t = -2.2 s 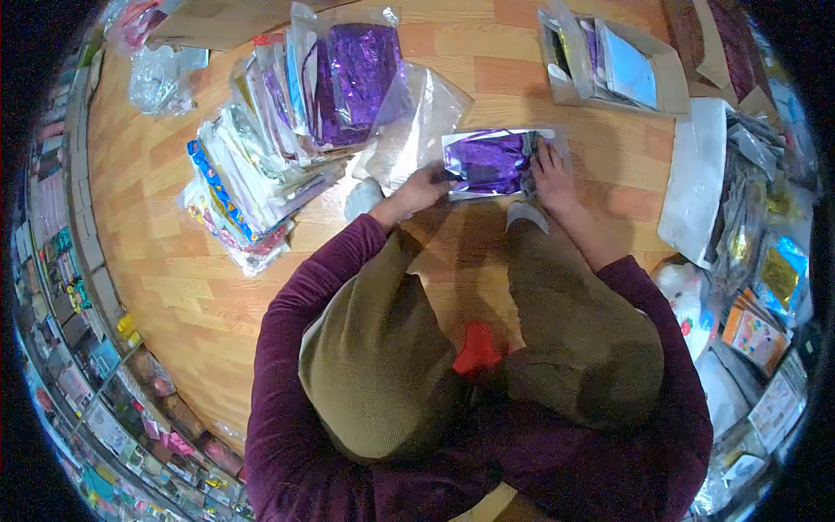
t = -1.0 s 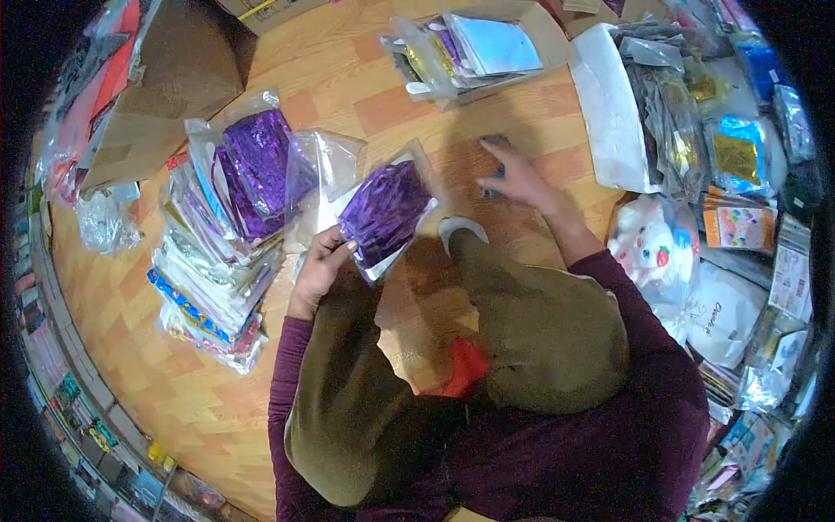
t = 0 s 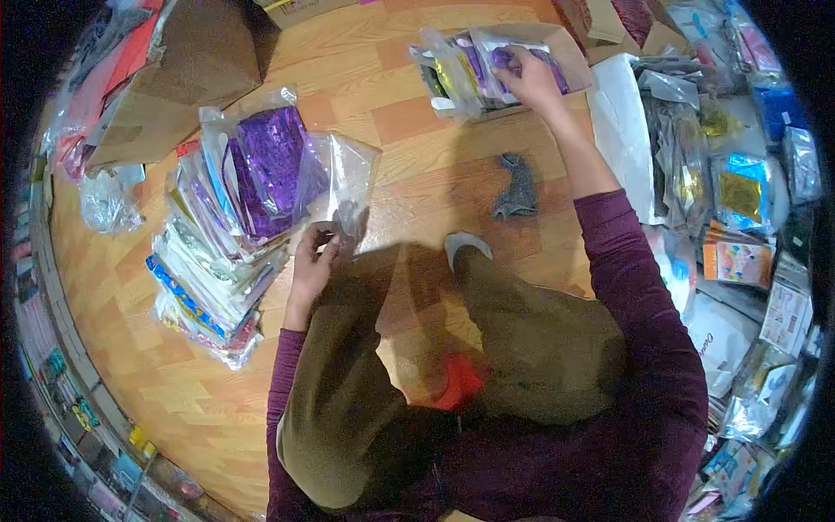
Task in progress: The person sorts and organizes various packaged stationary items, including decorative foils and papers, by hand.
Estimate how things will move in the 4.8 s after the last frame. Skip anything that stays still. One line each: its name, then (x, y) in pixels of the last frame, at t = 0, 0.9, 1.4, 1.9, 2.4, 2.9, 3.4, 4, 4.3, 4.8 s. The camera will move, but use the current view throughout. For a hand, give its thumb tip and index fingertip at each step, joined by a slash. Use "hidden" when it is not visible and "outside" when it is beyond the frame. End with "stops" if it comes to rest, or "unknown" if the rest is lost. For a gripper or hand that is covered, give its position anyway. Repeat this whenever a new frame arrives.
grey wiping cloth: (515, 187) (515, 187) (515, 187) (515, 187) (515, 187) (521, 196) (519, 193) (508, 186) (523, 197) (420, 203)
empty clear plastic bag: (339, 185) (437, 245) (414, 224) (465, 194) (427, 244) (100, 266) (146, 228) stops
shiny purple foil packet: (277, 159) (277, 159) (277, 159) (309, 154) (313, 160) (313, 160) (331, 158) (400, 200) (413, 201) (415, 200)
left hand: (335, 240)/(332, 227) (361, 275)/(370, 260) (287, 204)/(257, 184) (328, 219)/(318, 194) (392, 268)/(398, 230) (132, 266)/(125, 279) (373, 242)/(358, 200) (342, 205)/(322, 197) (354, 213)/(355, 206) (375, 244)/(378, 244)
right hand: (500, 69)/(512, 48) (501, 190)/(503, 159) (458, 227)/(437, 207) (499, 242)/(482, 227) (430, 262)/(413, 252) (486, 176)/(490, 152) (526, 205)/(533, 172) (515, 187)/(532, 162) (515, 191)/(515, 178) (414, 252)/(387, 242)

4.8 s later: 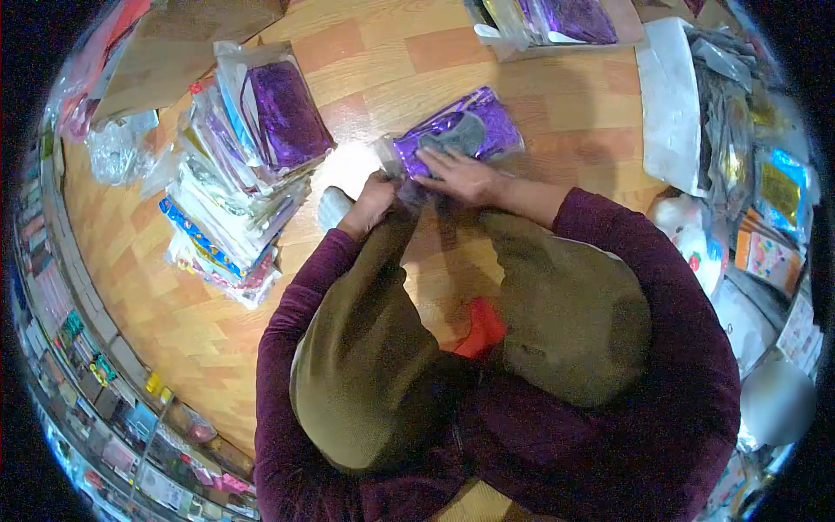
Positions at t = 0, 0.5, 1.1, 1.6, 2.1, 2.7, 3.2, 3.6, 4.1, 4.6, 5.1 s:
grey wiping cloth: (457, 136) (533, 117) (487, 126) (571, 104) (411, 152) (482, 122) (487, 126) (539, 86) (477, 110) (433, 154) (493, 104)
shiny purple foil packet: (450, 133) (449, 141) (445, 139) (442, 126) (414, 127) (414, 151) (431, 175) (426, 116) (431, 119) (450, 135) (432, 143)
left hand: (405, 176)/(408, 177) (399, 178)/(402, 177) (400, 181)/(404, 178) (415, 196)/(426, 188) (395, 216)/(406, 207) (404, 210)/(407, 198) (412, 186)/(405, 170) (438, 189)/(442, 188) (391, 144)/(388, 153) (407, 174)/(406, 173) (398, 178)/(400, 182)
right hand: (447, 187)/(418, 175) (524, 136)/(514, 111) (478, 157)/(455, 140) (576, 107)/(575, 88) (426, 184)/(396, 171) (508, 137)/(495, 119) (505, 139)/(495, 118) (541, 96)/(549, 72) (498, 125)/(478, 100) (450, 169)/(427, 153) (499, 117)/(497, 102)

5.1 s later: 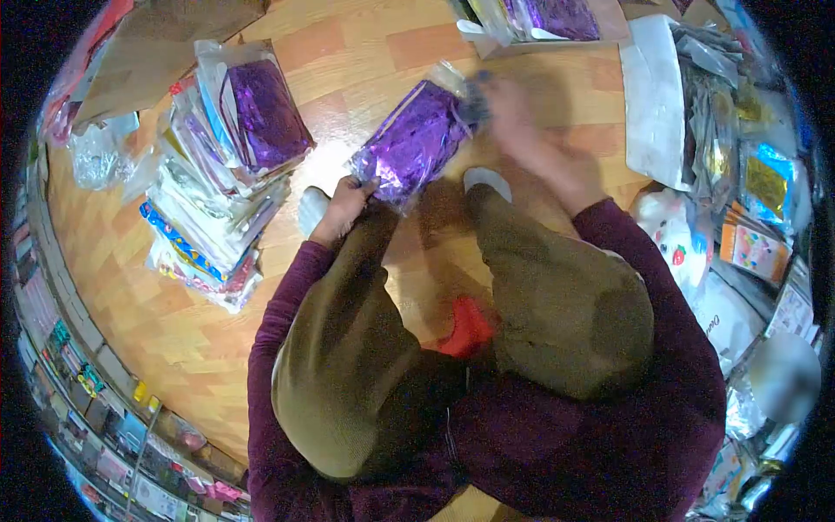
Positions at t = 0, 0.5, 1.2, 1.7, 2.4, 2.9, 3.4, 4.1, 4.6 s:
grey wiping cloth: (475, 99) (496, 115) (508, 87) (482, 82) (386, 67) (393, 119) (440, 102) (447, 102) (447, 102)
shiny purple foil packet: (412, 141) (421, 139) (411, 116) (363, 95) (372, 125) (369, 125) (329, 160) outside (555, 0)
left hand: (378, 177)/(380, 181) (378, 181)/(380, 180) (354, 158)/(361, 146) (324, 157)/(322, 148) (346, 159)/(351, 166) (346, 167)/(352, 169) (296, 214)/(297, 213) (292, 163)/(296, 147) (248, 152)/(221, 143)
right hand: (480, 114)/(479, 98) (502, 126)/(499, 111) (517, 103)/(514, 88) (491, 98)/(486, 74) (391, 84)/(387, 78) (401, 128)/(379, 118) (459, 130)/(445, 89) (687, 1)/outside (538, 33)/(550, 6)

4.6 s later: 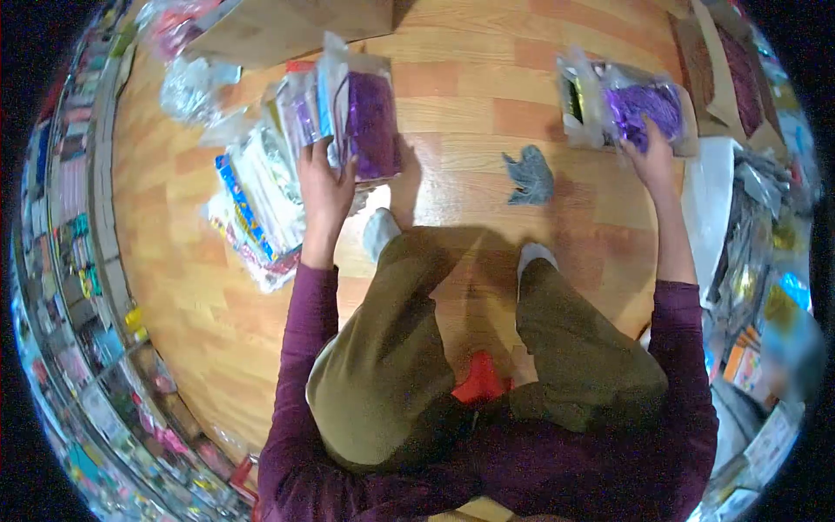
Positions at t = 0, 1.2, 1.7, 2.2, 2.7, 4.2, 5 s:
grey wiping cloth: (530, 176) (530, 176) (530, 176) (528, 177) (541, 173) (442, 170) (513, 148)
dark purple foil packet with white card: (372, 123) (379, 103) (436, 152) (436, 152) (447, 149) (483, 177) (482, 174)
left hand: (352, 159)/(331, 140) (382, 142)/(359, 134) (476, 226)/(477, 222) (368, 216)/(375, 209) (418, 179)/(404, 153) (426, 207)/(430, 199) (432, 209)/(433, 207)
right hand: (623, 139)/(639, 117) (517, 191)/(517, 182) (543, 225)/(548, 215) (507, 200)/(509, 170) (525, 199)/(534, 172) (446, 193)/(442, 183) (510, 160)/(514, 142)

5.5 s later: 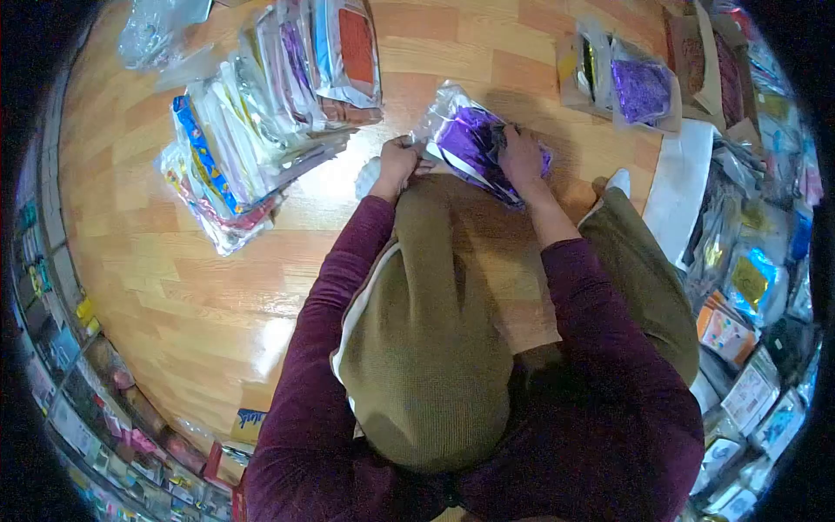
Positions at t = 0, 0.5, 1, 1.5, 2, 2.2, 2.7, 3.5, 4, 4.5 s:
grey wiping cloth: (504, 138) (422, 112) (461, 79) (462, 82) (471, 128) (517, 124) (509, 167) (522, 140) (518, 162) (546, 161)
dark purple foil packet with white card: (483, 149) (490, 149) (469, 158) (461, 156) (465, 149) (465, 152) (470, 145) (469, 146) (465, 149) (481, 150)
left hand: (424, 144)/(425, 147) (416, 152)/(419, 150) (405, 152)/(403, 150) (400, 148)/(406, 150) (400, 152)/(405, 150) (396, 148)/(401, 149) (399, 150)/(403, 151) (398, 149)/(401, 147) (402, 150)/(403, 148) (412, 145)/(414, 151)
right hand: (507, 147)/(509, 128) (431, 124)/(422, 113) (466, 87)/(468, 79) (461, 88)/(463, 76) (480, 137)/(479, 127) (519, 127)/(522, 119) (513, 176)/(513, 163) (533, 145)/(536, 133) (522, 161)/(528, 155) (551, 161)/(548, 154)

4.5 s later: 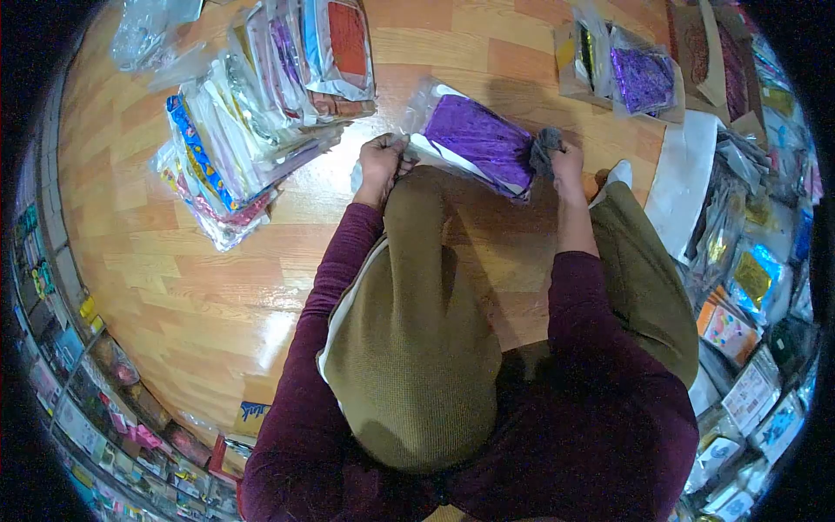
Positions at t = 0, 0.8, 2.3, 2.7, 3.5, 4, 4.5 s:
grey wiping cloth: (545, 151) (434, 156) (659, 150) (654, 156) (546, 133) (565, 137) (543, 139)
dark purple foil packet with white card: (478, 141) (482, 139) (597, 90) (596, 99) (513, 90) (504, 81) (483, 63)
pink foil packet: hidden hidden (443, 129) (445, 131) (411, 147) (412, 157) (350, 144)
left hand: (406, 137)/(408, 143) (415, 137)/(424, 137) (370, 157)/(375, 160) (366, 159)/(370, 158) (371, 155)/(363, 156) (433, 105)/(421, 107) (318, 98)/(312, 122)
right hand: (550, 151)/(547, 144) (432, 167)/(444, 133) (677, 140)/(666, 112) (672, 149)/(663, 120) (540, 116)/(550, 105) (563, 115)/(573, 101) (562, 118)/(550, 153)

